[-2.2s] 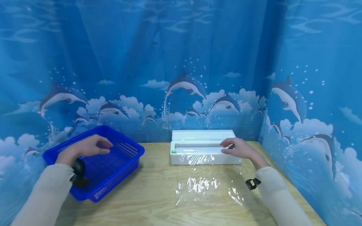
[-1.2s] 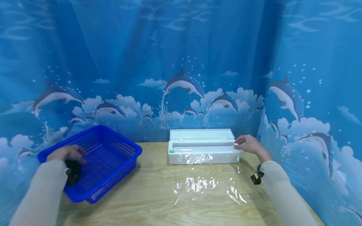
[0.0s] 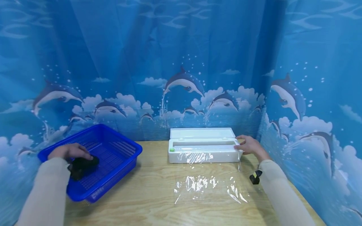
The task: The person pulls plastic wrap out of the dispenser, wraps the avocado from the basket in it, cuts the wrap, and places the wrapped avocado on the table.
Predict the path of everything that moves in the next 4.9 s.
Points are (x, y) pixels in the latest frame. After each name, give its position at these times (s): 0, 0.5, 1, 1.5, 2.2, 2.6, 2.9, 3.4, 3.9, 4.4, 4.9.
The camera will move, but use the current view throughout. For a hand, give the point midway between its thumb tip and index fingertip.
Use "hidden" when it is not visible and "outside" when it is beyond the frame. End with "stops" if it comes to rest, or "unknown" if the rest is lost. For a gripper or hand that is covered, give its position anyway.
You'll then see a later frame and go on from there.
dark avocado: (87, 163) (96, 146) (116, 141) (138, 145) (166, 160) (183, 167) (195, 170) (208, 174) (209, 173) (209, 177) (211, 180)
left hand: (89, 156) (100, 140) (122, 135) (143, 142) (169, 158) (186, 166) (198, 169) (211, 172) (212, 172) (212, 170) (214, 177)

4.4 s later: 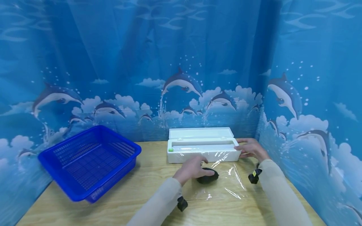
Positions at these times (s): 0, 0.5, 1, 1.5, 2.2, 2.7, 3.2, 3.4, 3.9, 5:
clear plastic wrap sheet: (214, 184) (214, 184) (214, 184) (214, 184) (214, 184) (214, 184) (209, 185) (209, 184) (211, 181) (209, 174)
left hand: (211, 170) (212, 176) (211, 169) (212, 170) (194, 184) (193, 198) (192, 201) (190, 199) (192, 189) (193, 177)
right hand: (236, 145) (236, 145) (236, 145) (235, 146) (235, 143) (225, 148) (224, 151) (223, 152) (220, 168) (225, 182)

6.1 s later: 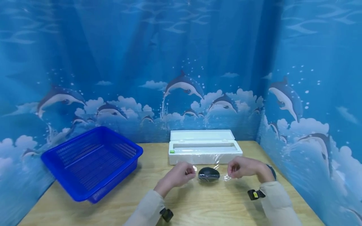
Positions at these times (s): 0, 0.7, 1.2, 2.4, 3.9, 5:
dark avocado: (209, 175) (209, 175) (210, 174) (209, 167) (208, 167) (210, 173)
left hand: (195, 177) (193, 172) (211, 180) (207, 167) (205, 170) (210, 172)
right hand: (231, 177) (224, 171) (224, 172) (208, 166) (206, 168) (208, 173)

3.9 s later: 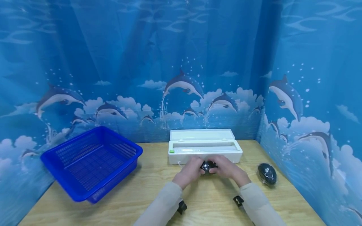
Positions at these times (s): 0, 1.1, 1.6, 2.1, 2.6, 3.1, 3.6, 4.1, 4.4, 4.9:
left hand: (205, 170) (210, 171) (209, 170) (204, 161) (180, 149) (176, 151) (175, 150) stops
right hand: (206, 167) (208, 172) (207, 171) (208, 169) (209, 167) (210, 167) (210, 167) (205, 166) (202, 164) (185, 153)

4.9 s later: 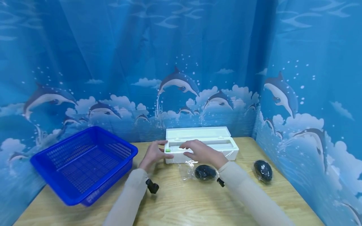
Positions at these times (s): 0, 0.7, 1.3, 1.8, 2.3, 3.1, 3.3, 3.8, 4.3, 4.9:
green sliding cutter: (167, 150) (167, 150) (170, 150) (171, 150) (171, 151) (174, 151) (178, 150) (180, 151) (182, 150) (183, 150)
right hand: (181, 152) (172, 152) (175, 151) (174, 153) (174, 154) (175, 155) (179, 154) (182, 154) (184, 153) (186, 153)

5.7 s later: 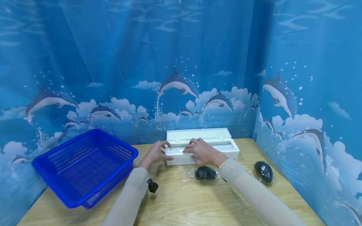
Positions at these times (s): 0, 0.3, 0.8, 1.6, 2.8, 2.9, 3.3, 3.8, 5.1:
green sliding cutter: (184, 152) (185, 151) (199, 151) (218, 150) (236, 149) stops
left hand: (172, 153) (172, 153) (171, 153) (172, 153) (171, 154) (172, 154) (172, 154) (171, 150) (200, 174)
right hand: (186, 155) (188, 155) (201, 153) (221, 152) (239, 150) (239, 150) (234, 151) (210, 170) (204, 174)

